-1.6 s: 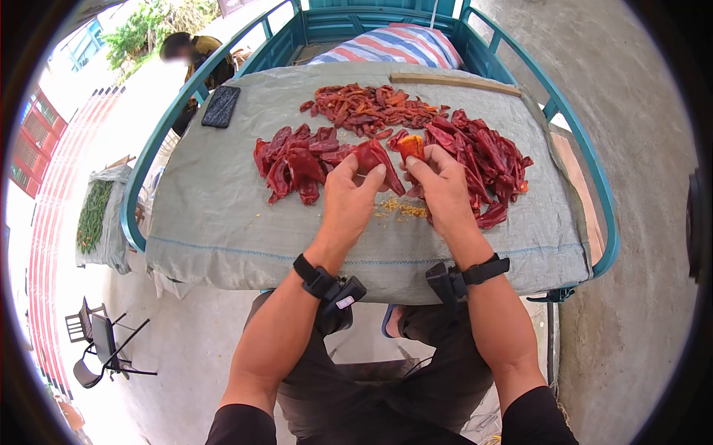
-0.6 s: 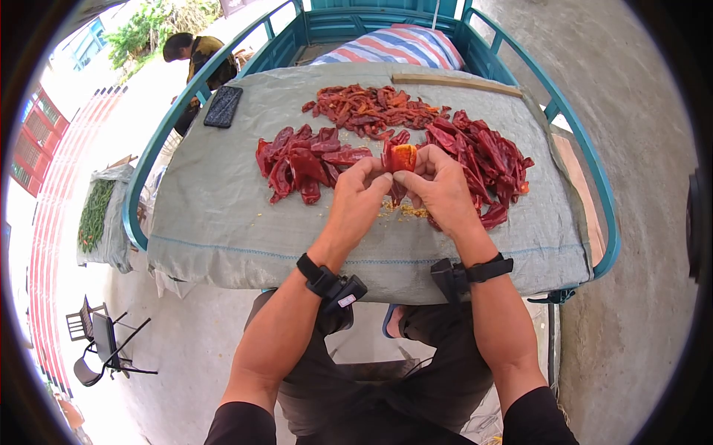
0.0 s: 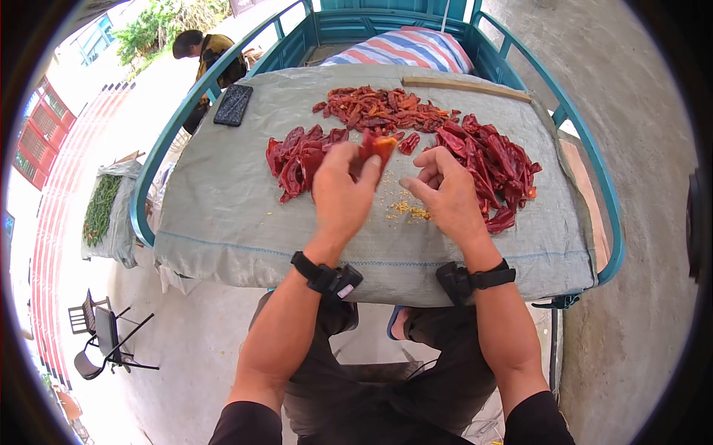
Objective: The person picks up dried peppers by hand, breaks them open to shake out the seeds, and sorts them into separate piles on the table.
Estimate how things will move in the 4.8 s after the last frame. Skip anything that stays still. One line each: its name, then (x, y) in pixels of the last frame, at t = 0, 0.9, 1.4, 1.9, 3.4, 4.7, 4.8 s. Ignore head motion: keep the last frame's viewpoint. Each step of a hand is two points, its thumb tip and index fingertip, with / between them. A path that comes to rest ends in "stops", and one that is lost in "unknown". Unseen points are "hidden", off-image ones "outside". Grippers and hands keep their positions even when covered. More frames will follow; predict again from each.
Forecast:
red dried pepper with orange end: (382, 150) (321, 147) hidden hidden (327, 177) stops
left hand: (373, 159)/(365, 160) (311, 155)/(306, 143) (358, 175)/(366, 158) (336, 178)/(341, 170) (418, 190)/(405, 175) (414, 178)/(412, 175) (412, 177)/(409, 174)
right hand: (408, 181)/(421, 169) (452, 191)/(466, 172) (433, 218)/(439, 179) (435, 222)/(439, 184) (429, 161)/(420, 153) (428, 187)/(423, 161) (429, 182)/(425, 160)

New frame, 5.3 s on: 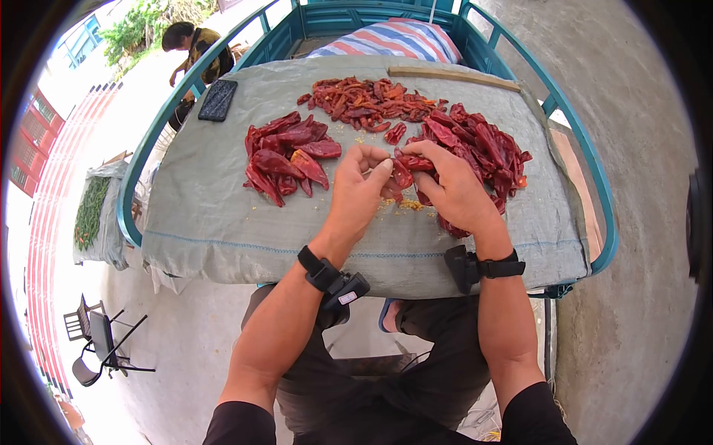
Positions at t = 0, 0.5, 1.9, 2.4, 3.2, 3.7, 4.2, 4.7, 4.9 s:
curved dark red dried pepper: (416, 162) (418, 164) (404, 171) (400, 172) (337, 189) (299, 199) stops
broad glossy dark red dried pepper: (401, 178) (411, 183) (434, 184) (434, 183) (445, 173) (433, 176) (372, 157) (351, 166) (343, 169)
left hand: (390, 162)/(388, 155) (403, 169)/(404, 152) (406, 176)/(402, 142) (403, 176)/(398, 161) (290, 141)/(278, 125) (404, 174)/(398, 162) (362, 162)/(358, 154) (371, 168)/(374, 156) (375, 171)/(379, 162)
right hand: (421, 174)/(409, 152) (422, 173)/(413, 148) (416, 164)/(417, 153) (423, 157)/(414, 155) (440, 144)/(429, 141) (426, 151)/(424, 142) (422, 158)/(420, 152) (451, 211)/(452, 185) (454, 230)/(452, 199)

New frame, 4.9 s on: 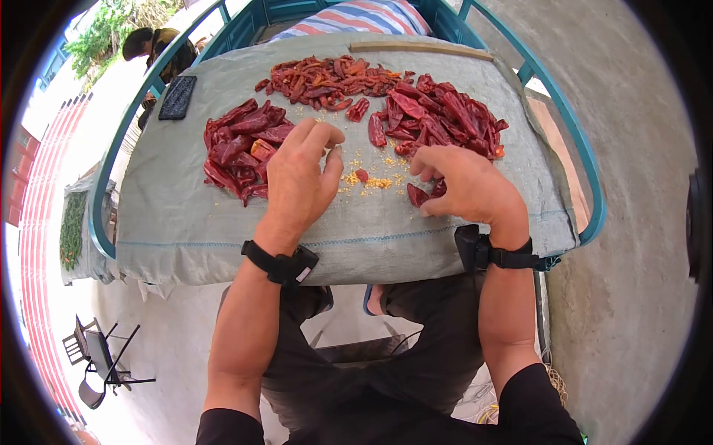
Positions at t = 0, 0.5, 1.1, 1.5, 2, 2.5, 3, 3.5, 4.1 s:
broad glossy dark red dried pepper: (297, 153) (277, 166) (277, 166) (277, 166) (277, 166) (277, 166) hidden hidden hidden
stubby dark red dried pepper: (424, 195) (403, 180) (406, 164) (414, 170) (401, 156) (385, 152) (290, 120) hidden hidden
narrow red dried pepper: hidden hidden (385, 174) (381, 165) (369, 147) (359, 160) hidden hidden hidden
left hand: (333, 152)/(335, 141) (347, 167)/(352, 155) (377, 184)/(383, 160) (371, 178)/(369, 162) (368, 166)/(362, 151) (377, 170)/(378, 144) (287, 133)/(281, 115) (270, 141)/(277, 111) (328, 168)/(335, 153)
right hand: (426, 208)/(421, 174) (413, 181)/(411, 171) (397, 172)/(398, 154) (400, 173)/(400, 156) (399, 161)/(397, 135) (387, 153)/(387, 126) (408, 127)/(412, 115) (372, 122)/(363, 96) (377, 137)/(370, 126)

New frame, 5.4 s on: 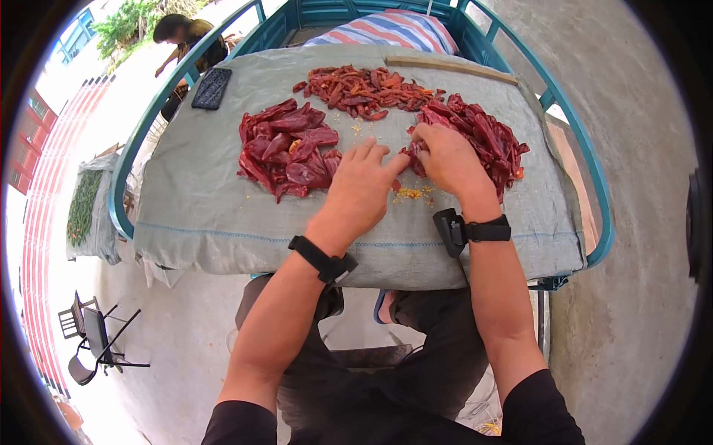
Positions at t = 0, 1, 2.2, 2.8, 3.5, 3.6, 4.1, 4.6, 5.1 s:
flat oblong crimson dried pepper: (414, 157) (398, 145) (339, 172) hidden hidden hidden hidden hidden hidden
slender pointed red dried pepper: hidden hidden hidden hidden (407, 161) (404, 159) (409, 178) (410, 184) (276, 121)
wide wrinkled red dried pepper: hidden hidden hidden (439, 167) (425, 195) (426, 191) (437, 194) (434, 203) (439, 183)
left hand: (378, 178)/(398, 160) (385, 151)/(382, 141) (312, 130)/(309, 116) (358, 149)/(359, 138) (404, 169)/(403, 151) (402, 167)/(401, 152) (404, 166)/(407, 148) (407, 171)/(408, 159) (284, 121)/(271, 110)
right hand: (426, 147)/(420, 137) (399, 159)/(399, 149) (451, 163)/(466, 134) (435, 185)/(443, 152) (410, 177)/(414, 155) (413, 168)/(415, 152) (420, 171)/(417, 160) (414, 185)/(420, 170) (425, 157)/(431, 146)

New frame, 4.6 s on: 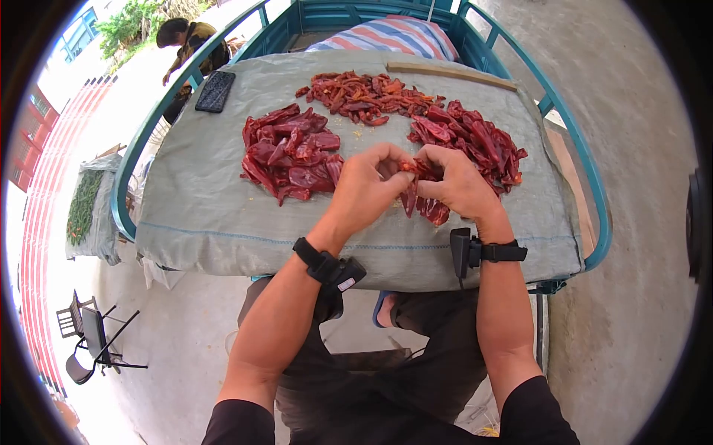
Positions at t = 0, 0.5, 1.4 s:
slender pointed red dried pepper: (410, 188) (280, 125) hidden
wide wrinkled red dried pepper: (433, 207) (438, 187) (418, 161)
left hand: (407, 175)/(408, 164) (288, 125)/(275, 114) (413, 167)/(406, 147)
right hand: (414, 189)/(420, 175) (425, 161)/(431, 152) (427, 134)/(425, 132)

